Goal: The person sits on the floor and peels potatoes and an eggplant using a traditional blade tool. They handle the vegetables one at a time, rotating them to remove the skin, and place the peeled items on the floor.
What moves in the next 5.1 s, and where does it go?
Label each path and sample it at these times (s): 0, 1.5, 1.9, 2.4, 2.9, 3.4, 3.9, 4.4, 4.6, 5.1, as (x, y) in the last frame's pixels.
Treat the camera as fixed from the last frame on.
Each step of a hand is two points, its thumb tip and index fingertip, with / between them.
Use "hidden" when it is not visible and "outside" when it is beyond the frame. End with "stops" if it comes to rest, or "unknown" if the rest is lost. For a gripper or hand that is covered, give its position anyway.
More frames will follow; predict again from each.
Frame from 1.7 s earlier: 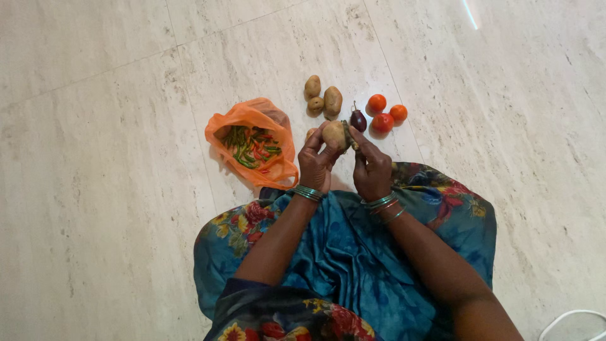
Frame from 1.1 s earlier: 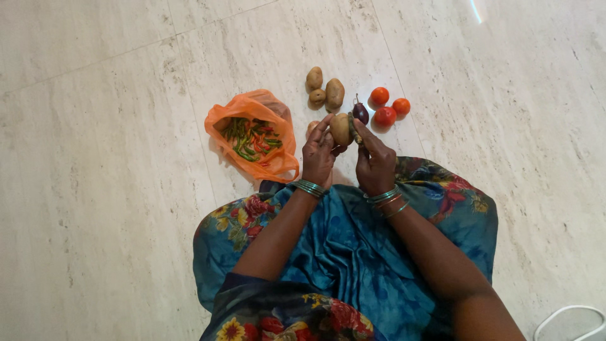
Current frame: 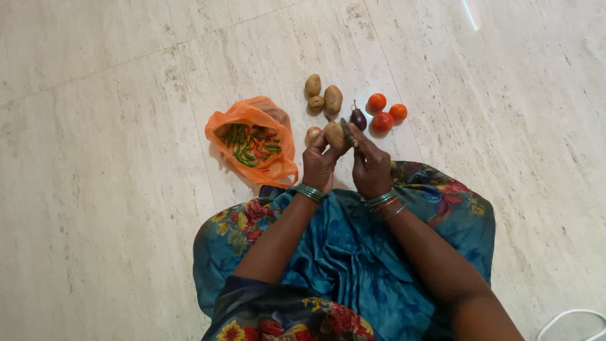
left hand: (340, 142)/(334, 123) (337, 140)/(332, 124) (325, 134)/(327, 127) (334, 141)/(331, 130) (343, 144)/(336, 125) (335, 138)/(335, 130) (330, 136)/(335, 131) (318, 137)/(328, 127) (326, 135)/(339, 125) (344, 144)/(339, 128)

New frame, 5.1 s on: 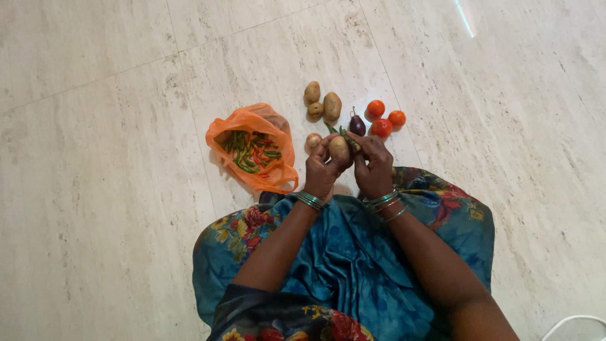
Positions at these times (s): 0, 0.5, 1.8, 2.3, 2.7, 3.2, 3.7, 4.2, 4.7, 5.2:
brown potato: (339, 150) (341, 148) (339, 151) (332, 151) (340, 156) (338, 156) (340, 156) (333, 156) (327, 151) (339, 144)
small dark green peeling tool: (351, 143) (356, 143) (352, 147) (347, 152) (354, 149) (352, 150) (353, 149) (348, 153) (342, 155) (355, 145)
left hand: (342, 150)/(338, 134) (338, 147)/(334, 136) (333, 149)/(335, 142) (332, 147)/(330, 141) (335, 150)/(335, 144) (338, 154)/(337, 139) (335, 153)/(336, 144) (334, 151)/(336, 143) (327, 149)/(328, 140) (324, 141)/(330, 128)
right hand: (358, 151)/(349, 132) (359, 151)/(354, 134) (357, 157)/(353, 142) (351, 161)/(347, 140) (359, 156)/(353, 139) (357, 159)/(349, 141) (359, 156)/(352, 138) (355, 163)/(345, 143) (348, 167)/(338, 145) (357, 152)/(355, 136)

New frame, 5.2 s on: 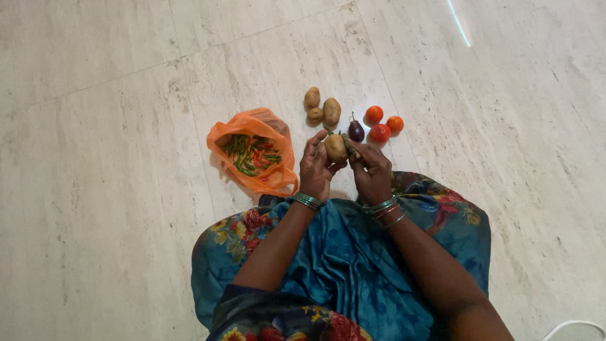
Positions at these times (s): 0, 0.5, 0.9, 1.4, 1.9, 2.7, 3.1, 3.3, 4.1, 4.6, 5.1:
left hand: (320, 145)/(326, 132) (333, 149)/(331, 135) (333, 151)/(333, 137) (334, 149)/(332, 134) (327, 146)/(329, 138) (335, 151)/(332, 138) (332, 151)/(336, 138) (328, 148)/(329, 137) (327, 153)/(330, 146) stops

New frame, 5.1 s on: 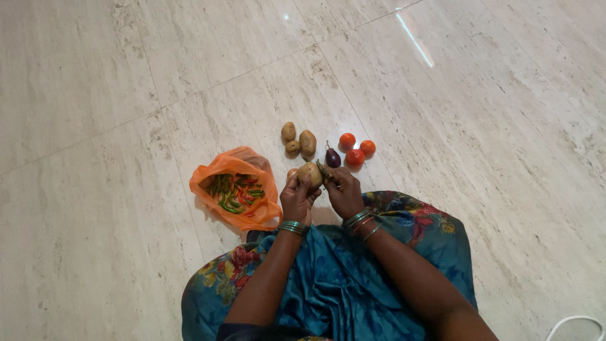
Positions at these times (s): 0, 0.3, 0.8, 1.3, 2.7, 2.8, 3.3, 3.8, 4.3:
left hand: (305, 175)/(306, 168) (309, 179)/(308, 170) (309, 178)/(307, 172) (309, 179)/(307, 172) (314, 183)/(309, 169) (314, 182)/(309, 169) (310, 180)/(305, 169) stops

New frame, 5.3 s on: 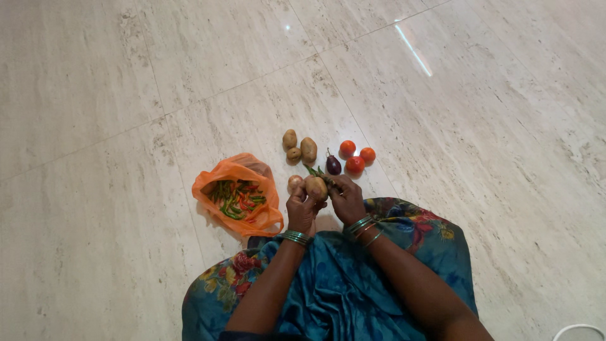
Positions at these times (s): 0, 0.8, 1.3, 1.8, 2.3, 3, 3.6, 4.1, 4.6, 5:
brown potato: (316, 189) (310, 185) (311, 183) (312, 180) (311, 177) (314, 178) (318, 182) (314, 177) stops
left hand: (316, 188)/(313, 178) (311, 182)/(306, 176) (305, 184)/(303, 179) (300, 178)/(305, 168) (308, 177)/(305, 169) (311, 179)/(314, 171) (322, 185)/(318, 169) (308, 178)/(309, 169) (311, 179)/(312, 168) (305, 177)/(308, 169)

